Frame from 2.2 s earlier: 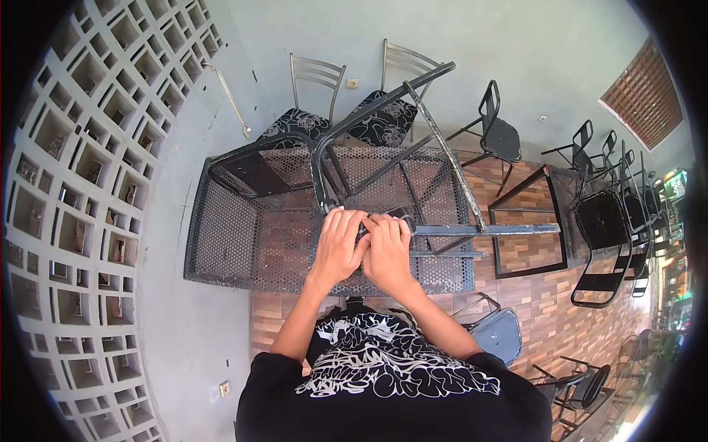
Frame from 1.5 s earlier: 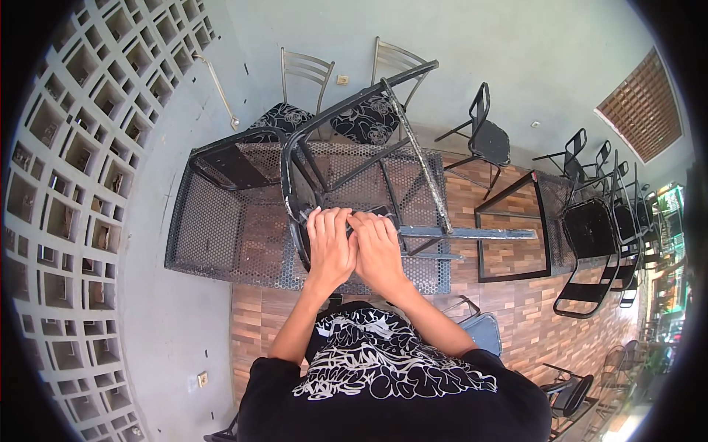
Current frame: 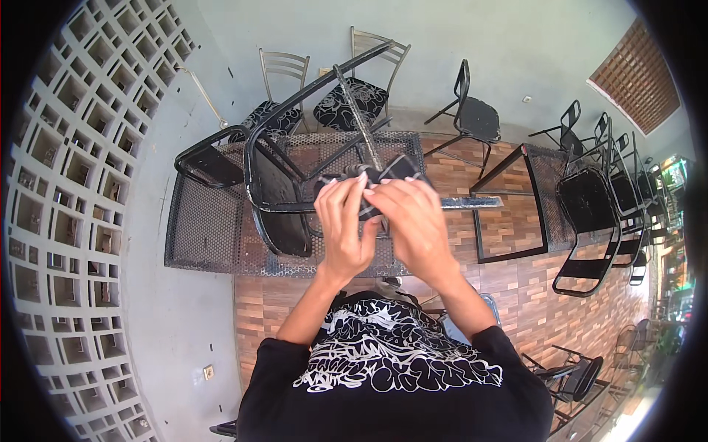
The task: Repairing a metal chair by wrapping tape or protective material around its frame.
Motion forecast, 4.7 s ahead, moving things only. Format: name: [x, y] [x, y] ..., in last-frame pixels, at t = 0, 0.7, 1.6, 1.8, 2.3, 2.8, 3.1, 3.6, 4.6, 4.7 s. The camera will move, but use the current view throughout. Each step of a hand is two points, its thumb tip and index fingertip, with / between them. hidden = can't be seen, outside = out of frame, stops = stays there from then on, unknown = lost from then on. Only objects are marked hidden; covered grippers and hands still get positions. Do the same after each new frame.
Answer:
black plaid cloth: [374, 187] [424, 197] [421, 201] [423, 201] [447, 202] [453, 202] [447, 202] [436, 200] [454, 201] [454, 202]
left hand: [380, 213]/[361, 175] [428, 212]/[417, 182] [420, 212]/[412, 184] [424, 212]/[414, 184] [447, 212]/[439, 183] [450, 209]/[445, 186] [444, 214]/[439, 186] [426, 215]/[423, 183] [451, 216]/[448, 179] [451, 215]/[448, 179]
right hand: [387, 216]/[373, 191] [437, 210]/[429, 188] [430, 216]/[425, 191] [433, 216]/[428, 190] [458, 214]/[455, 190] [463, 210]/[458, 191] [458, 215]/[452, 197] [434, 217]/[432, 187] [458, 217]/[457, 189] [458, 216]/[458, 188]

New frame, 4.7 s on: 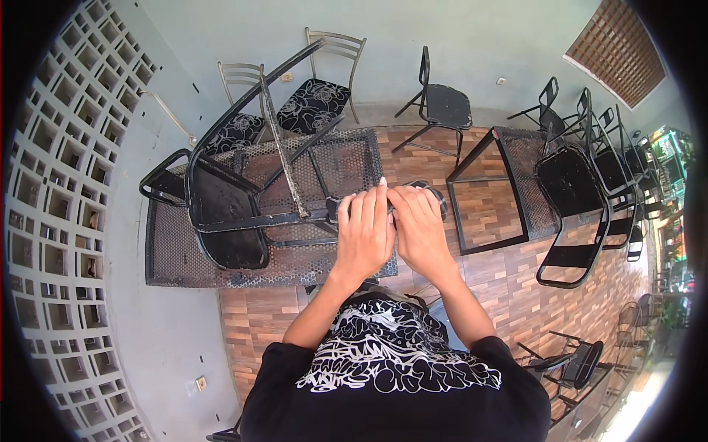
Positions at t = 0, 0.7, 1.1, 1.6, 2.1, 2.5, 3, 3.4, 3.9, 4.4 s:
black plaid cloth: [388, 204] [372, 209] [369, 208] [382, 204] [382, 206] [369, 210] [364, 209] [381, 208] [386, 205] [371, 205]
left hand: [389, 218]/[379, 180] [363, 225]/[354, 186] [363, 223]/[354, 185] [383, 218]/[375, 181] [384, 220]/[374, 181] [361, 224]/[351, 185] [362, 222]/[350, 184] [382, 219]/[369, 181] [385, 216]/[375, 181] [359, 225]/[351, 191]
right hand: [395, 219]/[390, 189] [363, 223]/[361, 195] [371, 222]/[361, 195] [392, 217]/[382, 192] [390, 219]/[381, 190] [363, 224]/[359, 193] [366, 225]/[359, 194] [386, 221]/[378, 191] [391, 216]/[384, 188] [370, 222]/[359, 193]

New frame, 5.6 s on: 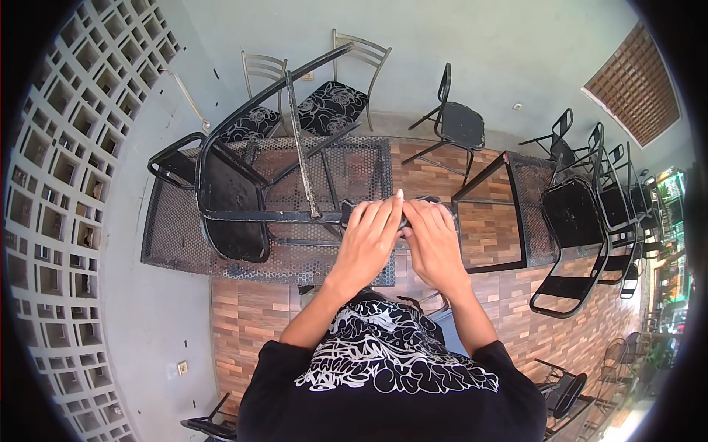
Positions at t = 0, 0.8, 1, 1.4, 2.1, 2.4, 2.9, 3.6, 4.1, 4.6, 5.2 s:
black plaid cloth: [400, 217] [389, 218] [379, 219] [376, 218] [394, 214] [389, 215] [374, 218] [401, 216] [401, 216] [383, 217] [378, 217]
left hand: [397, 232]/[399, 194] [382, 233]/[380, 194] [364, 233]/[363, 194] [363, 233]/[360, 192] [388, 228]/[386, 191] [380, 231]/[380, 193] [359, 231]/[360, 192] [395, 228]/[394, 190] [394, 229]/[395, 191] [370, 231]/[368, 191] [370, 233]/[365, 193]
right hand: [408, 231]/[404, 202] [390, 233]/[386, 200] [371, 235]/[368, 200] [372, 233]/[367, 200] [398, 231]/[395, 199] [390, 232]/[387, 199] [370, 231]/[366, 199] [405, 230]/[400, 201] [403, 229]/[400, 201] [375, 231]/[374, 201] [377, 235]/[373, 202]

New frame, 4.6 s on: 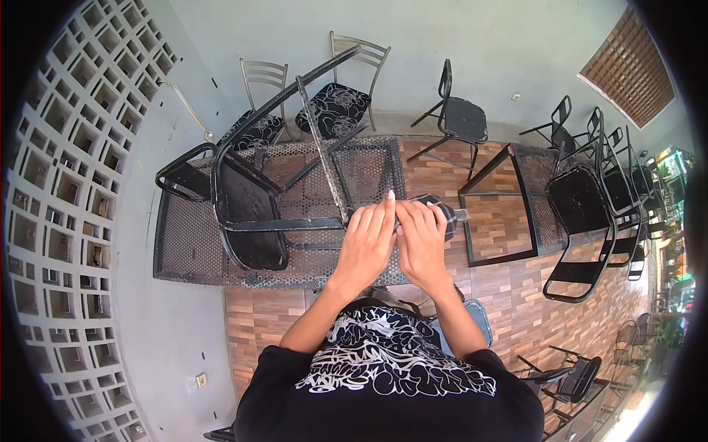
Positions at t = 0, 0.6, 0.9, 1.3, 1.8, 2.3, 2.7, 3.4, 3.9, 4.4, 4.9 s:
black plaid cloth: [406, 218] [401, 218] [414, 217] [422, 216] [410, 219] [404, 220] [404, 218] [421, 217] [401, 220] [398, 218] [417, 217]
left hand: [393, 232]/[391, 194] [394, 234]/[388, 195] [410, 232]/[406, 193] [418, 229]/[414, 192] [404, 232]/[400, 194] [392, 235]/[386, 196] [402, 235]/[396, 194] [416, 229]/[411, 190] [388, 234]/[383, 195] [392, 232]/[386, 195] [415, 230]/[408, 195]
right hand: [399, 232]/[397, 203] [401, 236]/[396, 204] [418, 234]/[414, 202] [426, 229]/[420, 202] [409, 232]/[405, 203] [398, 234]/[392, 205] [410, 233]/[404, 204] [422, 230]/[418, 202] [395, 233]/[389, 205] [399, 236]/[394, 205] [422, 234]/[418, 204]

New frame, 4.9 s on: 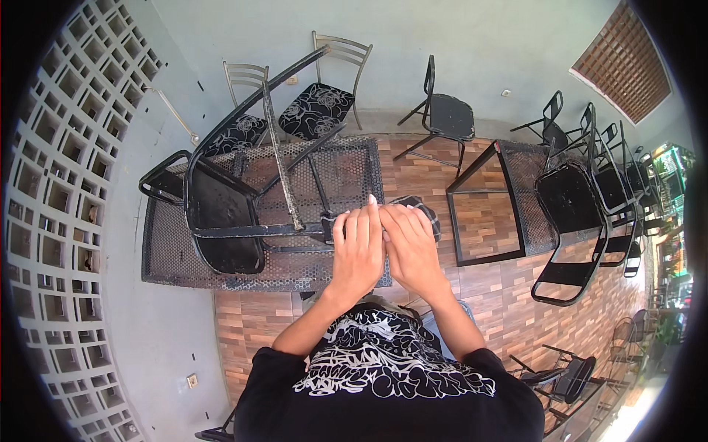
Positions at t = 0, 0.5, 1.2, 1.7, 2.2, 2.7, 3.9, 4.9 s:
black plaid cloth: [381, 221] [392, 218] [383, 222] [367, 225] [363, 223] [383, 220] [363, 224] [386, 220]
left hand: [381, 235]/[371, 198] [390, 235]/[382, 198] [379, 239]/[371, 198] [355, 241]/[345, 199] [364, 239]/[353, 199] unknown

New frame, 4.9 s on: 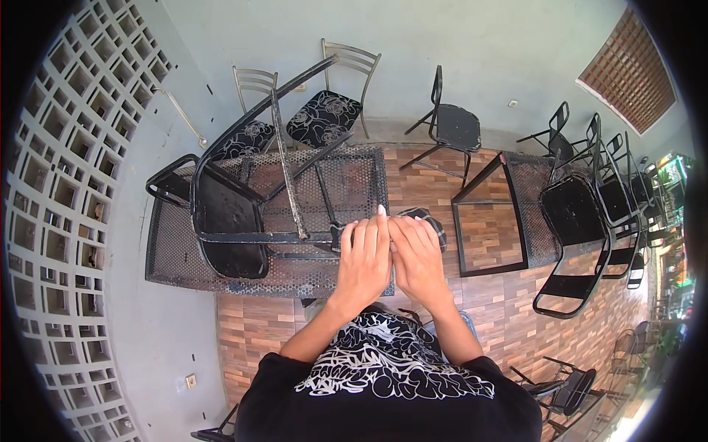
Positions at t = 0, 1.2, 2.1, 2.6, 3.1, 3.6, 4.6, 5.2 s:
black plaid cloth: [389, 231] [369, 236] [384, 233] [383, 234] [368, 235] [369, 234] [387, 234] [367, 234]
left hand: [387, 247]/[380, 209] [357, 250]/[350, 208] [382, 245]/[374, 203] [381, 246]/[374, 203] [358, 246]/[351, 206] [360, 244]/[351, 204] [383, 246]/[378, 204] [356, 244]/[349, 205]

